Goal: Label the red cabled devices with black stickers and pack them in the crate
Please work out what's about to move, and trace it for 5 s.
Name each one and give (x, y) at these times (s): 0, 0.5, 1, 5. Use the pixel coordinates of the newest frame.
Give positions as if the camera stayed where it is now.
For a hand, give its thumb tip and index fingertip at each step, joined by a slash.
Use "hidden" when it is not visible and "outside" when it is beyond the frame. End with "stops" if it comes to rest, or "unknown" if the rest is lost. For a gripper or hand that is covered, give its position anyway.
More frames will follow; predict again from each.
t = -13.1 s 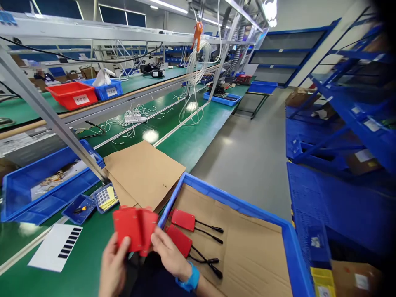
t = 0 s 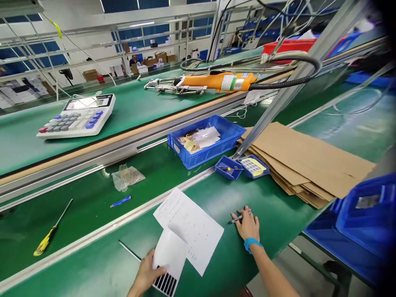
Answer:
white sheet of black stickers: hidden (162, 280) (155, 248) hidden
pen: (240, 217) (240, 219) (241, 220) (268, 169)
right hand: (233, 215)/(237, 213) (234, 217)/(238, 215) (235, 217)/(239, 215) (263, 170)/(264, 172)

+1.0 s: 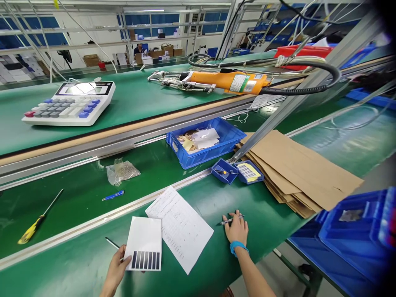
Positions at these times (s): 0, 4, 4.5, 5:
white sheet of black stickers: (144, 243) hidden hidden (104, 287)
pen: (230, 220) (262, 173) (286, 174) (215, 225)
yellow paper slip: hidden (250, 170) (263, 172) (199, 230)
right hand: (225, 217)/(228, 215) (257, 174)/(257, 177) (272, 175)/(275, 177) (211, 224)/(217, 230)

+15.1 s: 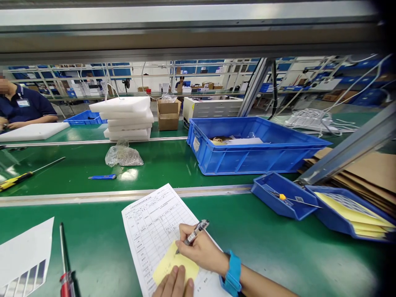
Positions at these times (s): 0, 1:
pen: (193, 236) (196, 228)
right hand: (179, 245)/(189, 244) (178, 231)/(186, 236)

